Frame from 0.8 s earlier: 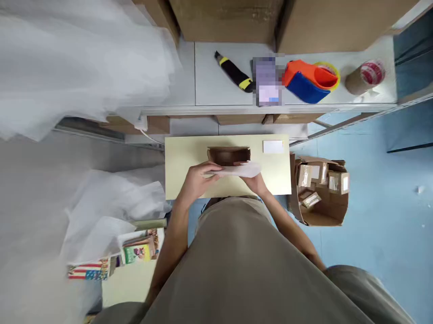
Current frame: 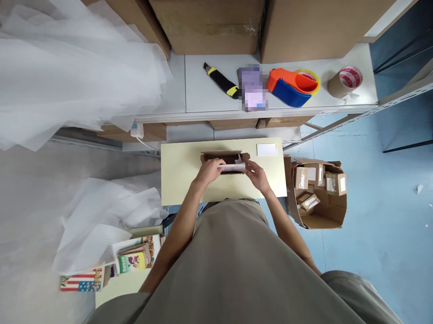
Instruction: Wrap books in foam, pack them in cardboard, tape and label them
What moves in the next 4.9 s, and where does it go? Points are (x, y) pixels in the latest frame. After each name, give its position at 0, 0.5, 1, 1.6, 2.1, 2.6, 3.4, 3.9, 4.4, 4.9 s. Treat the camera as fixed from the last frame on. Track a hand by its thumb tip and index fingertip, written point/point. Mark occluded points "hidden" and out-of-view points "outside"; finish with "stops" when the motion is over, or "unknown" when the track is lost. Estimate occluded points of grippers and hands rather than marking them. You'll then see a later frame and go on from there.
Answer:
book wrapped in white foam: (231, 167) (230, 166) (218, 164) (218, 164) hidden hidden hidden hidden hidden hidden
small cardboard box with white labels: (225, 160) (225, 161) (222, 165) (222, 164) (223, 165) (227, 171) stops
left hand: (222, 168)/(227, 166) (221, 168)/(225, 166) (200, 167)/(199, 160) (213, 169)/(204, 152) (208, 168)/(208, 163) (207, 172)/(211, 170) (210, 173)/(211, 171) (209, 172)/(211, 167) (267, 118)/(274, 108) (262, 136)/(266, 130)
right hand: (243, 169)/(244, 161) (241, 169)/(242, 162) (246, 165)/(250, 162) (239, 169)/(239, 162) (241, 166)/(238, 161) (244, 170)/(243, 168) (245, 171)/(243, 171) (245, 172)/(242, 170) (284, 102)/(285, 83) (287, 98)/(283, 93)

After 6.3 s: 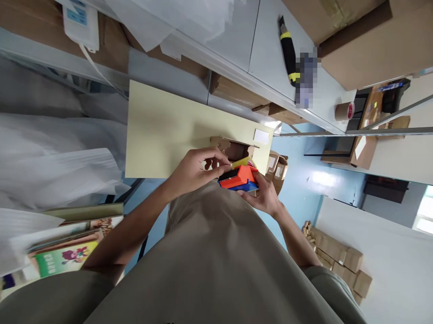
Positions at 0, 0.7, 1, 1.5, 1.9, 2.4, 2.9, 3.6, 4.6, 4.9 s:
small cardboard box with white labels: (233, 150) (233, 150) (233, 150) (227, 147) (224, 148) (224, 149) (226, 152) (235, 155) stops
orange and blue tape dispenser: (239, 177) (256, 177) (249, 164) (241, 157) (239, 158) (238, 159) (237, 161) (255, 164) (258, 159) (257, 161)
left hand: (234, 167)/(228, 168) (205, 147)/(200, 151) (214, 145)/(210, 150) (217, 143)/(216, 148) (213, 150)/(211, 146) (226, 166)/(228, 135) (233, 168)/(236, 147) (225, 159)/(230, 152) (223, 158)/(220, 155) (222, 159)/(217, 156)
right hand: (235, 192)/(242, 175) (250, 180)/(269, 185) (242, 166)/(263, 173) (233, 158)/(252, 163) (231, 160)/(251, 164) (230, 161)/(248, 162) (229, 163)/(248, 165) (248, 165)/(265, 168) (254, 161)/(257, 156) (254, 162)/(256, 157)

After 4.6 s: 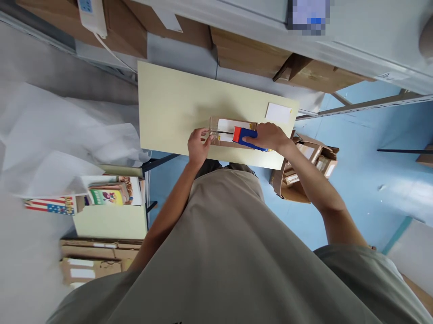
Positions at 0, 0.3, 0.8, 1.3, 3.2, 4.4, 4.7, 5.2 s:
small cardboard box with white labels: (231, 131) (231, 133) (232, 132) (232, 132) (235, 132) (214, 128) (212, 123) (212, 123)
orange and blue tape dispenser: (250, 138) (248, 140) (249, 139) (248, 137) hidden (237, 152) (239, 152) (248, 165)
left hand: (212, 135)/(209, 131) (211, 136)/(208, 133) (215, 138)/(212, 133) (215, 136)/(210, 135) (213, 135)/(211, 130) (203, 139)/(196, 129) (187, 137)/(181, 129) (228, 169)/(228, 157)

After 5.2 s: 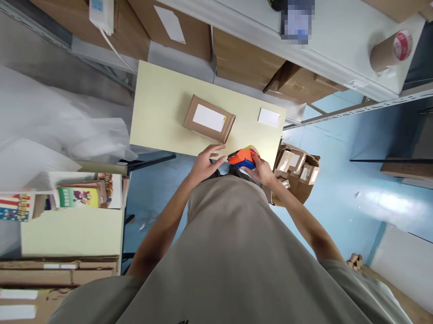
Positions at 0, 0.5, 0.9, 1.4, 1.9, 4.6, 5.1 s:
small cardboard box with white labels: (209, 119) (209, 119) (209, 119) (209, 119) (209, 119) hidden (220, 114)
orange and blue tape dispenser: (244, 159) (260, 164) (263, 166) (253, 170) (239, 169) (241, 154) (239, 151)
left hand: (227, 156)/(227, 147) (254, 166)/(253, 162) (257, 171)/(257, 163) (241, 166)/(239, 164) (228, 163)/(227, 164) unknown
right hand: (240, 167)/(247, 157) (256, 174)/(258, 161) (257, 176)/(259, 162) (251, 181)/(253, 164) (238, 176)/(243, 163) (238, 162)/(240, 156) (240, 158)/(239, 153)

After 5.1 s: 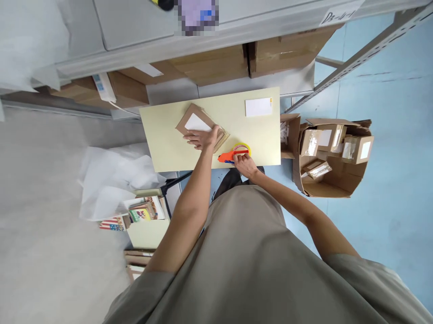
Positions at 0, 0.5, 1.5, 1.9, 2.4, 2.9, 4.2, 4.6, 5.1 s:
small cardboard box with white labels: (201, 127) (205, 132) (213, 143) (214, 144) (214, 147) (206, 147) (193, 141) (192, 141) (186, 145)
orange and blue tape dispenser: (234, 155) (263, 155) (233, 154) (244, 162) (256, 140) (235, 153) (238, 146) (235, 146) (226, 130)
right hand: (236, 163)/(236, 157) (257, 163)/(261, 156) (237, 156)/(234, 154) (247, 168)/(245, 162) (256, 147)/(255, 142) (238, 159)/(234, 155) (233, 153)/(238, 145) (232, 150)/(241, 144) (224, 136)/(236, 129)

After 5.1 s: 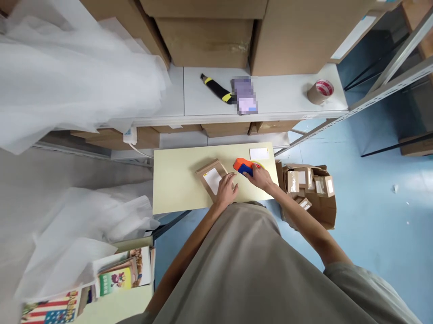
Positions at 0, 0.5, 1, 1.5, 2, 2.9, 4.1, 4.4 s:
small cardboard box with white labels: (214, 179) (222, 175) (222, 175) (222, 175) (230, 174) (237, 173) (240, 171) (231, 173)
orange and blue tape dispenser: (246, 167) (285, 87) stops
left hand: (237, 184)/(239, 173) (286, 122)/(294, 98) (250, 163)/(246, 150) (221, 205)/(212, 199) (224, 182)/(216, 184) (227, 178)/(223, 182) (244, 174)/(240, 167) (231, 178)/(224, 174)
right hand: (245, 172)/(251, 167) (282, 104)/(281, 98) (277, 116)/(272, 106) (242, 190)/(236, 183) (239, 174)/(244, 173) (251, 169)/(248, 171) (254, 166)/(251, 171) (247, 173)/(247, 176)

